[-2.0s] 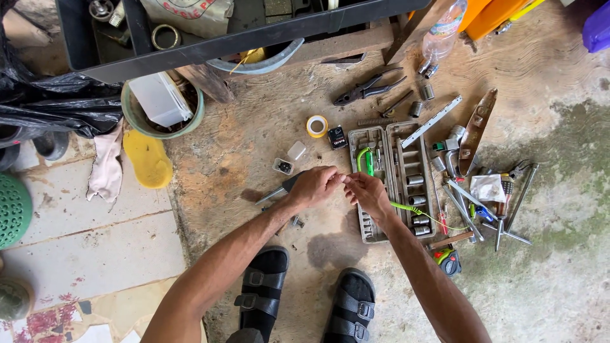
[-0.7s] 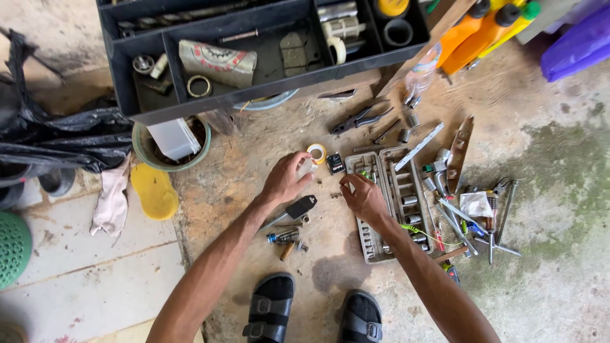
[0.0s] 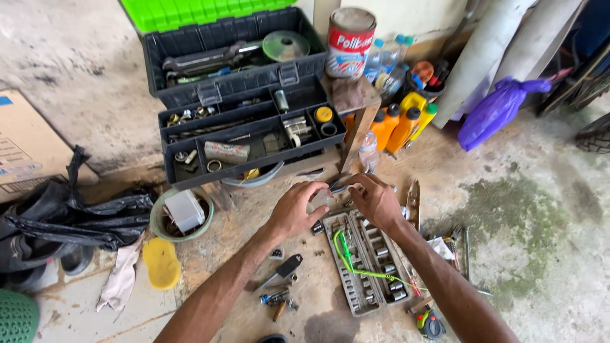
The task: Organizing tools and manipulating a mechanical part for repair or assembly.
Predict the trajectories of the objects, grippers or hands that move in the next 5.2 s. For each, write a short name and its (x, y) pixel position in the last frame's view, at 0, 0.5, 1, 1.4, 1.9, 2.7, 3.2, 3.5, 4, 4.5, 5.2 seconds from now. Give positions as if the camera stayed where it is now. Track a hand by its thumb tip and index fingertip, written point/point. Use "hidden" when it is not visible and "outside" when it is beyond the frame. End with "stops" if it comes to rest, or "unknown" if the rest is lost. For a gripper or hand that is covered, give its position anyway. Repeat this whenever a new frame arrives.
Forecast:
clear plastic case cover with orange label: (320, 199) (329, 136) (321, 120) (322, 114) (378, 101) (434, 283) (380, 276) (367, 266) (388, 266) (378, 278) (367, 266)
brown rag: (349, 93) (349, 93) (334, 96) (350, 98) (417, 123) (430, 275) (402, 314) (391, 303) (416, 304) (413, 300) (401, 273)
left hand: (328, 210)/(326, 187) (336, 147)/(331, 121) (327, 130)/(322, 105) (330, 122)/(320, 100) (378, 121)/(373, 89) (433, 291)/(439, 228) (375, 284)/(397, 250) (364, 277)/(371, 242) (385, 271)/(382, 247) (379, 265)/(382, 264) (365, 252)/(366, 256)
right hand: (352, 191)/(351, 182) (352, 135)/(353, 118) (331, 115)/(335, 88) (349, 110)/(348, 86) (396, 135)/(394, 103) (422, 245)/(396, 225) (421, 276)/(386, 244) (379, 306)/(363, 263) (392, 307)/(377, 288) (398, 292)/(384, 284) (399, 290)/(374, 265)

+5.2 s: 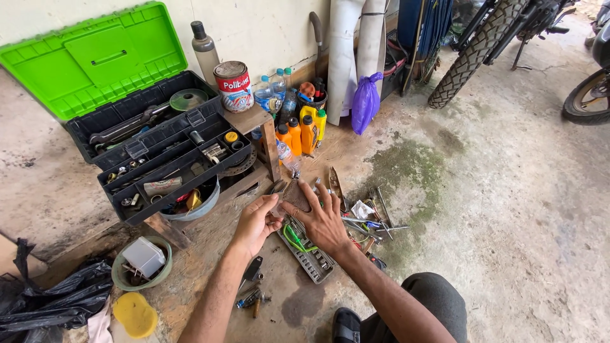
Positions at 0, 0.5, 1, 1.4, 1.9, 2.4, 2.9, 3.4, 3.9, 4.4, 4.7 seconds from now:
clear plastic case cover with orange label: (278, 205) (278, 197) (284, 198) (288, 193) (287, 197) (283, 203) (279, 204) (291, 204) (285, 202) (288, 204) (284, 199)
brown rag: (295, 196) (296, 200) (301, 211) (309, 203) (305, 210) (316, 196) (288, 196) (298, 186) (296, 190) (297, 191) (308, 178)
left hand: (274, 197)/(278, 201) (281, 201)/(281, 190) (286, 206)/(285, 189) (287, 208)/(283, 184) (288, 210)/(285, 188) (288, 210)/(274, 182) (294, 219)/(274, 184) (299, 211)/(281, 184) (291, 210)/(289, 197) stops
right hand: (309, 217)/(282, 202) (300, 221)/(287, 196) (295, 217)/(285, 210) (311, 199)/(301, 193) (303, 214)/(295, 211) (314, 199)/(305, 192) (288, 218)/(285, 205) (306, 197)/(301, 185) (297, 204)/(293, 187) (299, 203)/(294, 191) (306, 192)/(304, 179)

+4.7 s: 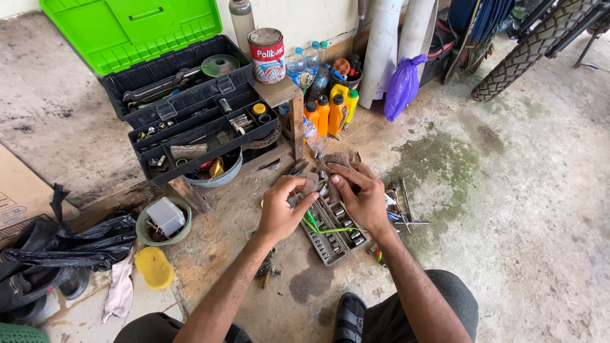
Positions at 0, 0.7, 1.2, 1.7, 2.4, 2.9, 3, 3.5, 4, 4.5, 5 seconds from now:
clear plastic case cover with orange label: (309, 183) (310, 181) (309, 191) (307, 193) hidden hidden hidden (328, 210) (316, 178) (294, 185) (300, 179)
brown rag: (336, 164) (340, 161) (323, 172) (323, 176) (319, 181) (312, 180) (312, 181) (328, 195) (340, 171) (309, 178) (321, 183)
left hand: (315, 195)/(311, 184) (315, 194)/(310, 185) (315, 198)/(312, 189) (309, 197)/(306, 189) (310, 198)/(310, 193) (319, 204)/(320, 201) (316, 203)/(316, 202) (330, 219)/(332, 213) (302, 186)/(312, 178) (286, 182)/(300, 178) (291, 182)/(298, 184)
right hand: (333, 179)/(333, 164) (337, 177)/(335, 168) (323, 183)/(319, 172) (321, 191)/(316, 181) (319, 190)/(317, 171) (323, 188)/(318, 171) (319, 189)/(315, 174) (333, 182)/(323, 182) (351, 170)/(350, 151) (313, 191)/(317, 171) (317, 191)/(320, 170)

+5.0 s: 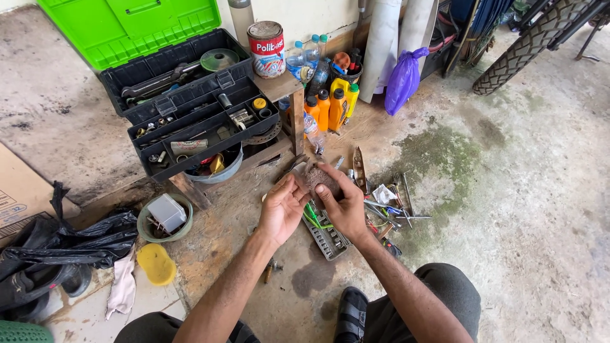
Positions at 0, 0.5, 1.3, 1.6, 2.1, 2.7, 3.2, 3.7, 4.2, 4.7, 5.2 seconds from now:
clear plastic case cover with orange label: (300, 175) (320, 193) (282, 181) (287, 180) (281, 181) (282, 180) (283, 186) (296, 188) (288, 182) (306, 189) (304, 182)
brown rag: (321, 179) (334, 179) (324, 177) (323, 176) (308, 181) (319, 196) (315, 185) (330, 187) (329, 182) (331, 184) (324, 190)
left hand: (291, 179)/(298, 180) (312, 189)/(319, 185) (298, 189)/(286, 173) (301, 181)/(295, 174) (295, 182)/(287, 176) (304, 185)/(289, 171) (309, 193)/(292, 175) (317, 201)/(303, 179) (298, 181)/(297, 175) (310, 198)/(311, 168) (303, 189)/(307, 177)
right hand: (317, 187)/(320, 166) (327, 179)/(333, 165) (328, 181)/(324, 169) (321, 186)/(338, 154) (321, 186)/(330, 159) (323, 189)/(332, 155) (315, 203)/(317, 184) (329, 184)/(333, 176) (334, 183)/(331, 166) (331, 194)/(331, 175) (319, 206)/(309, 189)

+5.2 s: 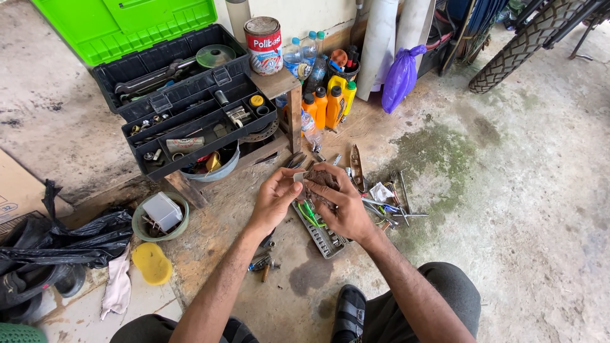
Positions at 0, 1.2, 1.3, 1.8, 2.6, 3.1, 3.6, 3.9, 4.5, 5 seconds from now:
clear plastic case cover with orange label: (300, 178) (318, 199) (322, 203) (327, 196) (321, 197) (310, 188) (307, 190) (310, 193) (312, 189) (311, 201)
brown rag: (321, 186) (335, 196) (335, 196) (339, 202) (337, 191) (324, 179) (319, 184) (320, 185) (323, 182) (319, 192)
left hand: (299, 186)/(304, 174) (323, 217)/(319, 193) (323, 219)/(326, 197) (332, 209)/(331, 184) (320, 214)/(320, 181) (312, 202)/(307, 171) (309, 206)/(306, 176) (313, 207)/(310, 177) (314, 203)/(313, 172) (309, 213)/(318, 187)
right hand: (316, 202)/(306, 185) (323, 207)/(328, 196) (322, 205)/(326, 200) (329, 195)/(330, 189) (324, 198)/(332, 190) (320, 198)/(318, 179) (327, 207)/(307, 189) (325, 207)/(311, 190) (327, 205)/(312, 179) (322, 203)/(314, 200)

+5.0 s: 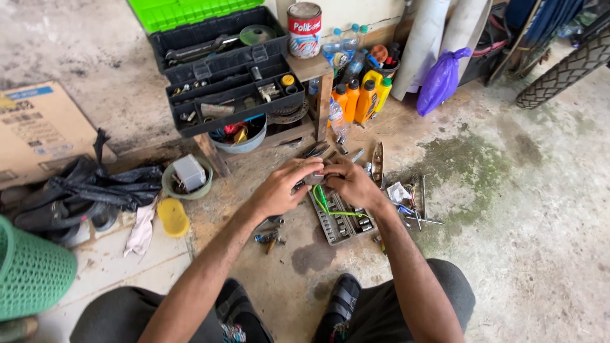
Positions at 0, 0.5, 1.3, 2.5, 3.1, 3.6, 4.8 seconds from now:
clear plastic case cover with orange label: (314, 177) (270, 172) (233, 200) (236, 193) (250, 160) (253, 158) (267, 169)
small clear case base with dark parts: (262, 205) (262, 205) (262, 205) (257, 202) (269, 165) (272, 162) (280, 173)
brown rag: (327, 173) (309, 171) (291, 207) (301, 209) stops
left hand: (310, 189)/(322, 165) (271, 184)/(276, 158) (235, 205)/(238, 193) (238, 198)/(241, 186) (250, 169)/(251, 150) (251, 170)/(251, 148) (263, 181)/(264, 156)
right hand: (326, 182)/(318, 178) (315, 182)/(307, 167) (293, 208)/(290, 200) (259, 206)/(257, 196) (267, 171)/(273, 157) (270, 166)/(274, 152) (272, 182)/(274, 164)

